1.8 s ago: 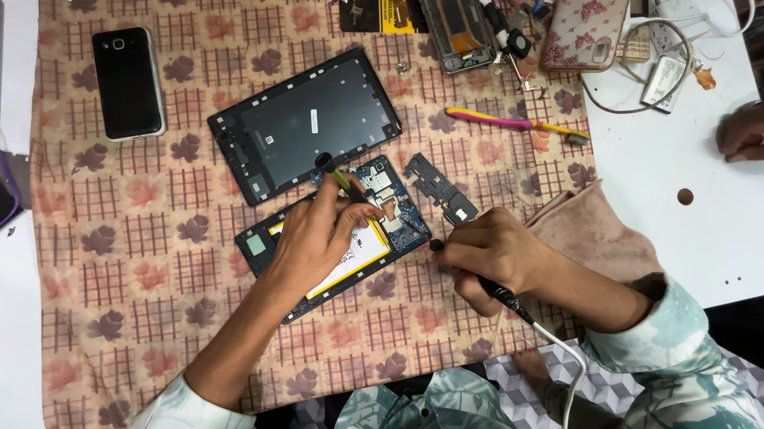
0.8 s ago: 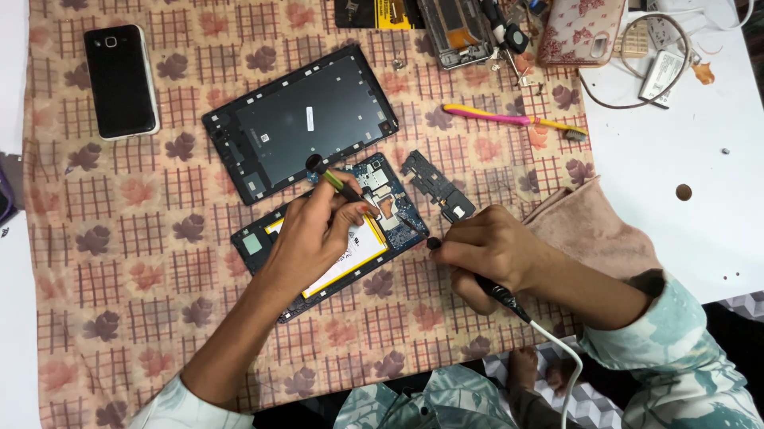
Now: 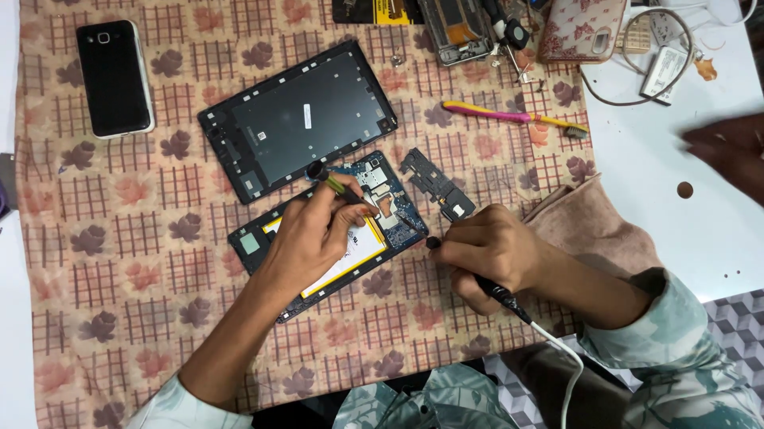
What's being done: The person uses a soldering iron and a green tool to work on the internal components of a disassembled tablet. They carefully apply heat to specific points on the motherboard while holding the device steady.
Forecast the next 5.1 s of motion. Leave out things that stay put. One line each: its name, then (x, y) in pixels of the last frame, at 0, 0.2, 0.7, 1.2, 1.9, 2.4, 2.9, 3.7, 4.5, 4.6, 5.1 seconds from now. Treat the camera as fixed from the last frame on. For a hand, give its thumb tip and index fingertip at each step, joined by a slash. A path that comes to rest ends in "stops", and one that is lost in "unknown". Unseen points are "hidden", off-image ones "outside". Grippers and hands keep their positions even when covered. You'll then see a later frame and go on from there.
black soldering iron with white cord: (473, 275) (474, 276) (480, 261) (481, 261) (482, 262) (480, 268) stops
right hand: (466, 270)/(456, 262) (466, 273)/(454, 261) (477, 256)/(452, 249) (475, 259)/(454, 247) (479, 258)/(460, 247) (476, 263)/(456, 254) (475, 264)/(456, 257) (472, 265)/(454, 257) (478, 263)/(460, 256) (479, 264)/(465, 257) (473, 265)/(456, 258)

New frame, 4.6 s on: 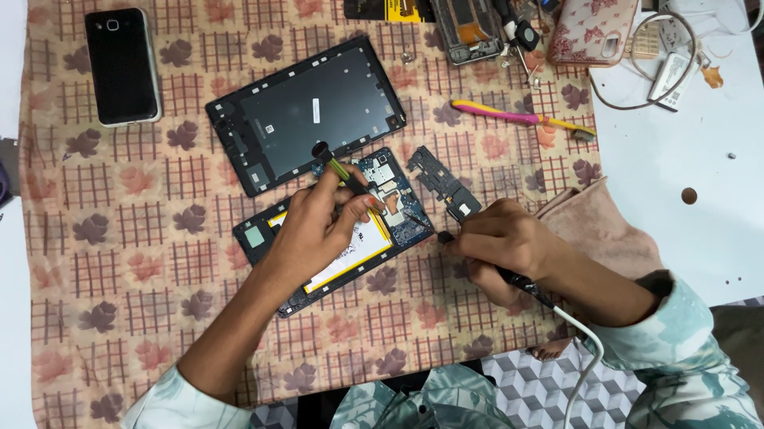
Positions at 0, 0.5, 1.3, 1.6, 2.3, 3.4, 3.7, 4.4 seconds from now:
right hand: (484, 261)/(470, 254) (479, 262)/(461, 255) (483, 267)/(459, 255) (478, 265)/(463, 258) (480, 265)/(460, 256) (480, 264)/(459, 252) (479, 266)/(459, 255) (475, 269)/(452, 250)

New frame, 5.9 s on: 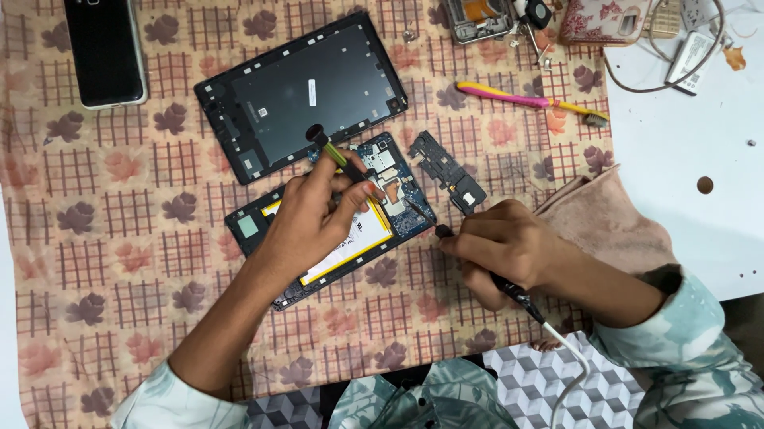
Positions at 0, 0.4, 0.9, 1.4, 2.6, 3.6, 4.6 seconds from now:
green and black precision screwdriver: (346, 167) (334, 191) hidden hidden (337, 148) (347, 156) (344, 161)
left hand: (368, 181)/(361, 161) (380, 208)/(356, 193) (466, 359)/(434, 350) (492, 384)/(475, 383) (359, 172)/(346, 142) (365, 178)/(366, 160) (358, 174)/(359, 162)

